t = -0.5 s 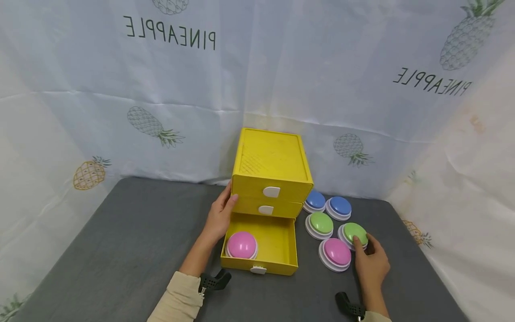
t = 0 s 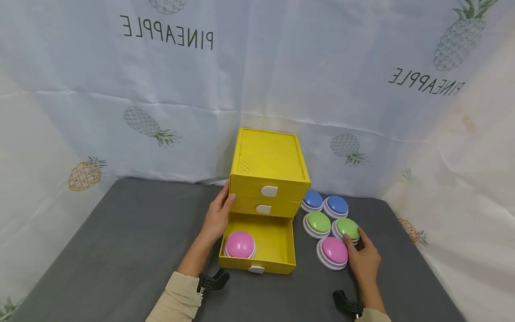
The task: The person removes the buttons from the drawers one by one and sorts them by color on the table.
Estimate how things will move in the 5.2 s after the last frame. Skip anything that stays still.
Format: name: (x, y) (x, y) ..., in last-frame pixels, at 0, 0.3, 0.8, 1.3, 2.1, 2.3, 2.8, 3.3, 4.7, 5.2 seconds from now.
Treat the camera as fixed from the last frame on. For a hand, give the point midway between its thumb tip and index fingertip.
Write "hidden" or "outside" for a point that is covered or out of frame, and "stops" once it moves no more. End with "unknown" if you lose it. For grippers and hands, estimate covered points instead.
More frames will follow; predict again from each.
pink button with white base: (240, 246) (240, 246) (240, 246) (240, 246) (240, 246) (240, 246) (240, 246) (239, 245) (259, 240) (305, 244)
right hand: (357, 234) (354, 232) (360, 228) (335, 217) (269, 212) (257, 220) (242, 232) (237, 242) (256, 235) (307, 236)

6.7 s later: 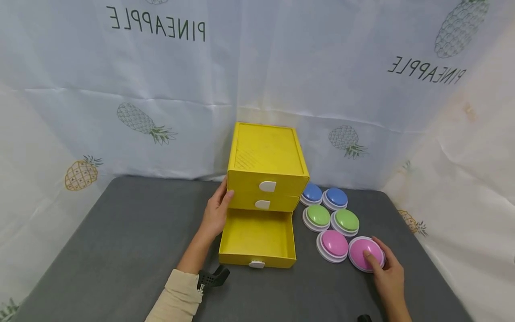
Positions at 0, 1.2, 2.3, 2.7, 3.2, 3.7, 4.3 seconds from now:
yellow drawer with white handle: (257, 240) (257, 240) (257, 240) (257, 240) (257, 240) (259, 236) (259, 225)
right hand: (373, 246) (366, 253) (360, 246) (311, 256) (275, 270) (263, 265) (262, 245)

